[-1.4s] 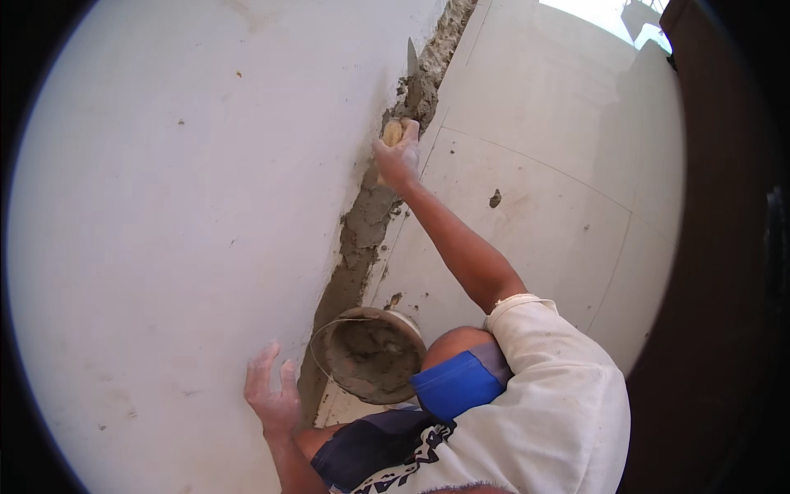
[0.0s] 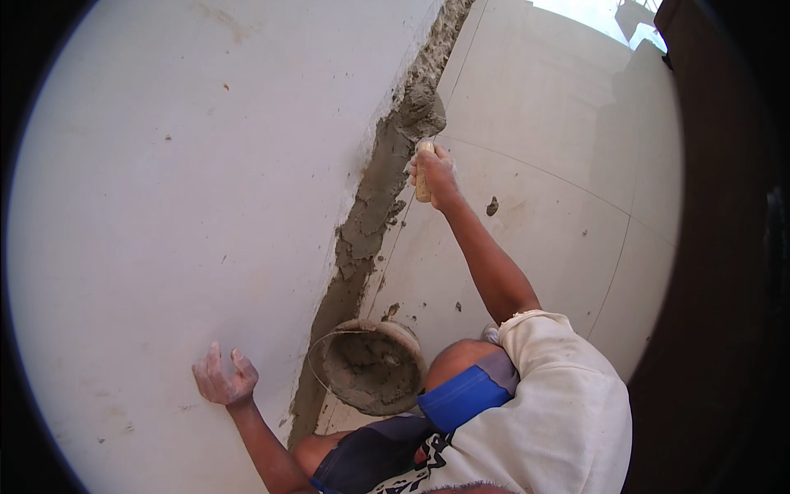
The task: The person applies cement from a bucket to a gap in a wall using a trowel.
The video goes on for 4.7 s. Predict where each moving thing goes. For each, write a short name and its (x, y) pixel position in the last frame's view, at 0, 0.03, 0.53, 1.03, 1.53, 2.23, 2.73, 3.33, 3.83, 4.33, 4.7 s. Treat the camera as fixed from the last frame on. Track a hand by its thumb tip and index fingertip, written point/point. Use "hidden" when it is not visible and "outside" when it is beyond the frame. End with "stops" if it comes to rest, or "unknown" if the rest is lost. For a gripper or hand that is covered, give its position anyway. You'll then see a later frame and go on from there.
pointed trowel with wooden handle: (425, 128) (430, 128) (402, 125) (420, 123) (408, 137) (391, 152) (415, 124) (421, 134) (402, 147) (417, 156) (406, 166)
right hand: (418, 154)/(421, 147) (421, 152)/(426, 144) (382, 161)/(399, 145) (431, 135)/(425, 138) (410, 153)/(401, 162) (388, 172)/(388, 177) (418, 131)/(414, 146) (435, 139)/(425, 153) (409, 158)/(400, 172) (429, 167)/(418, 181) (415, 175)/(405, 190)

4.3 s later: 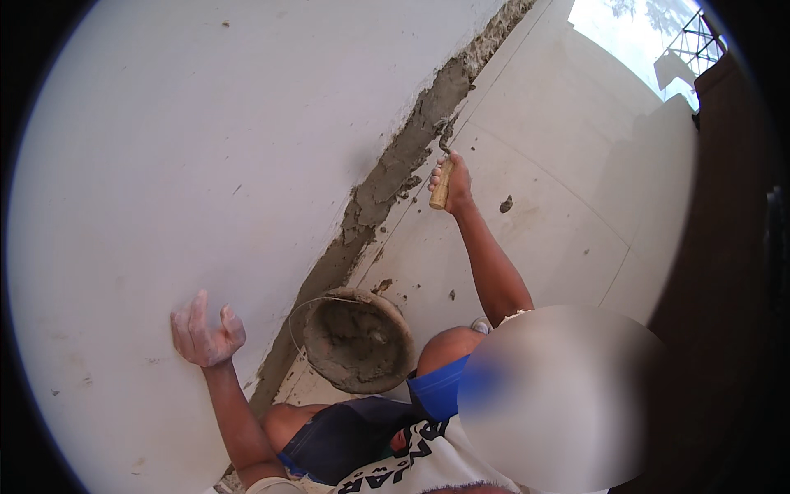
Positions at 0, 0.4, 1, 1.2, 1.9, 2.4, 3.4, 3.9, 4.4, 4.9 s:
pointed trowel with wooden handle: (444, 137) (430, 144) (432, 164) (416, 189) (384, 217) (349, 232) (400, 190) (393, 197) stops
right hand: (454, 151)/(439, 161) (437, 155)/(423, 167) (447, 178)/(432, 195) (429, 199)/(418, 215) (390, 228)/(384, 241) (350, 252)/(349, 264) (420, 196)/(417, 186) (413, 202)/(407, 191) (411, 197)/(411, 187) (417, 203)/(413, 194)

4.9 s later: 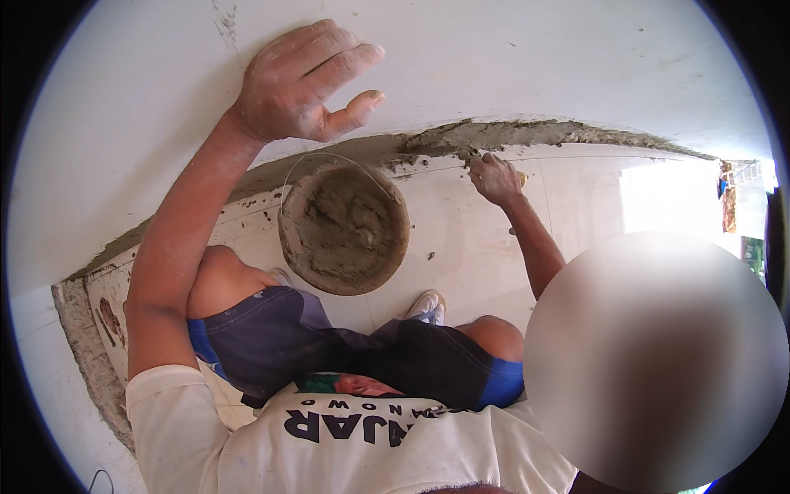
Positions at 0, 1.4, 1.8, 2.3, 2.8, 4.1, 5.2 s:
pointed trowel with wooden handle: (464, 154) (405, 211) (389, 217) (385, 238) (414, 231) (398, 263) (390, 267)
cement bucket with wire handle: (344, 228) (358, 228) (367, 223) (377, 223) (371, 222) (381, 228) (380, 226)
left hand: (372, 87)/(377, 56) (301, 186)/(298, 202) (332, 171)/(327, 181) (352, 173)/(350, 175) (345, 169)/(340, 165) (366, 173)/(363, 176) (361, 168)/(358, 171)
right hand: (474, 172)/(476, 164) (409, 225)/(421, 216) (408, 242)/(413, 227) (394, 255)/(402, 263) (441, 261)/(440, 243) (413, 284)/(417, 284) (408, 291)/(407, 292)

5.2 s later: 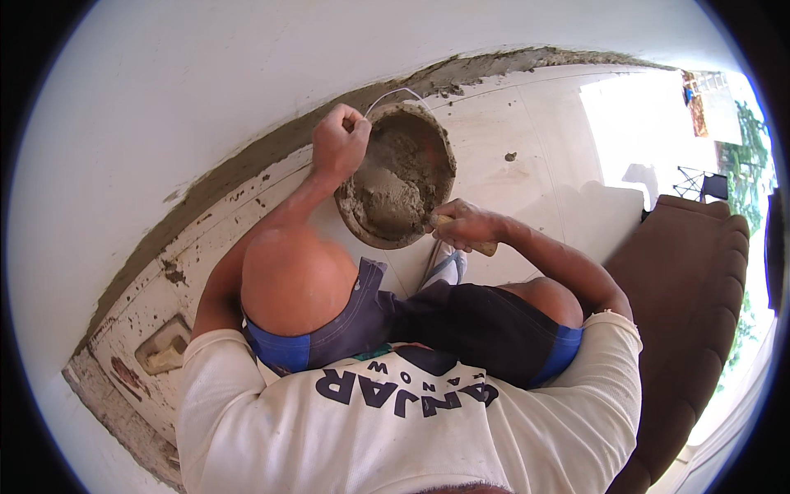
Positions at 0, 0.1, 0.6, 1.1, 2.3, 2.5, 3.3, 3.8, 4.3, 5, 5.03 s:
pointed trowel with wooden handle: (413, 215) (421, 210) (511, 165) (581, 144) (536, 80) (536, 78) (576, 104) (564, 83) (547, 67) stops
cement bucket with wire handle: (395, 175) (394, 174) (359, 174) (323, 183) (314, 197) (316, 195) (422, 164) (490, 134) (467, 134) stops
left hand: (362, 121)/(358, 125) (352, 122)/(350, 127) (303, 138)/(300, 143) (274, 165)/(267, 163) (257, 170)/(260, 176) (260, 169)/(262, 175) (408, 158)/(395, 170) (489, 125)/(480, 126) (452, 103)/(437, 94) (424, 127)/(399, 105) (421, 129)/(396, 107)
right hand: (439, 234)/(436, 237) (454, 231)/(447, 234) (536, 200)/(517, 193) (573, 159)/(568, 150) (519, 77)/(523, 79) (518, 73)/(519, 73) (559, 85)/(561, 91) (548, 76)/(550, 80) (538, 72)/(536, 72) stops

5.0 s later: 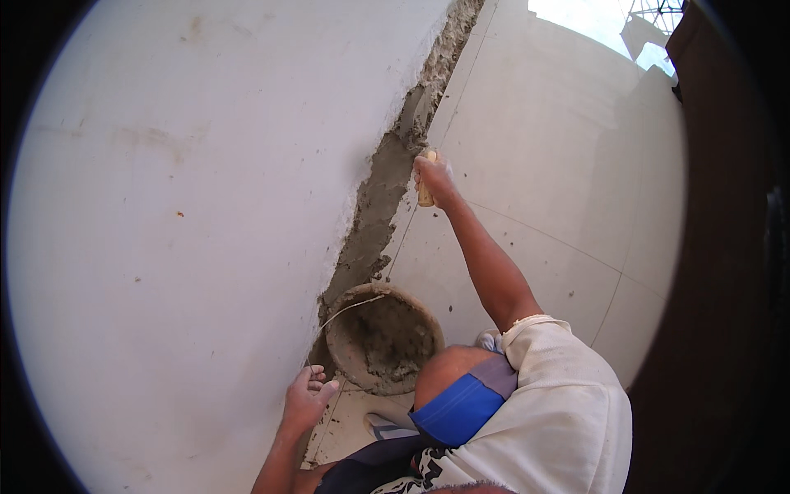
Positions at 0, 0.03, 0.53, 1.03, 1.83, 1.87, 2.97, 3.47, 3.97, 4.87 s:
pointed trowel with wooden handle: (418, 138) (418, 135) (391, 182) (410, 182) (418, 161) (419, 158) (406, 257) (433, 279) (456, 293) (455, 298)
cement bucket with wire handle: (383, 338) (383, 338) (383, 338) (383, 338) (383, 338) (383, 338) (390, 330) (418, 314) (411, 316) (411, 308)
left hand: (336, 384)/(321, 370) (336, 387)/(321, 372) (341, 386)/(325, 372) (335, 393)/(320, 380) (331, 389)/(318, 379) (330, 390)/(316, 380) (343, 358)/(340, 358) (375, 309)/(366, 314) (367, 299)/(363, 310) (361, 294)/(362, 303)
right hand: (416, 161)/(420, 160) (416, 157)/(419, 156) (391, 210)/(395, 202) (406, 198)/(406, 198) (419, 185)/(415, 179) (422, 180)/(418, 175) (452, 287)/(441, 272) (452, 295)/(455, 286) (477, 316)/(477, 306) (484, 314)/(488, 303)

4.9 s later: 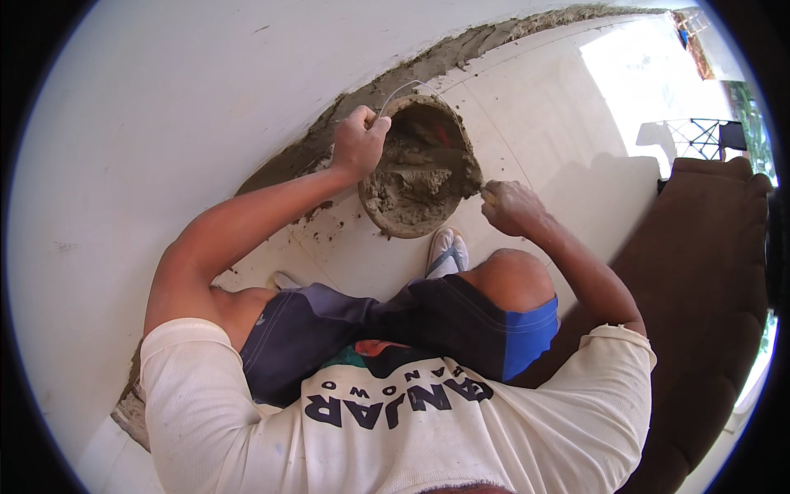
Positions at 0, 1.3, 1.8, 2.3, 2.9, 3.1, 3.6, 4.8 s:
pointed trowel with wooden handle: (462, 179) (433, 207) (464, 172) (417, 206) (511, 155) (541, 132) (582, 111) (513, 43)
cement bucket with wire handle: (413, 165) (420, 164) (419, 165) (423, 168) (413, 161) (408, 165) (357, 191) (357, 191)
left hand: (382, 121)/(372, 133) (401, 112)/(391, 122) (401, 110)/(390, 120) (407, 112)/(396, 121) (389, 111)/(378, 121) (368, 121)/(353, 130) (290, 215)/(278, 225) (269, 213)/(261, 225)
right hand: (485, 205)/(487, 199) (455, 227)/(457, 219) (484, 213)/(488, 192) (433, 232)/(433, 232) (541, 206)/(521, 192) (558, 173)/(540, 154) (565, 107)/(567, 110) (522, 56)/(512, 55)

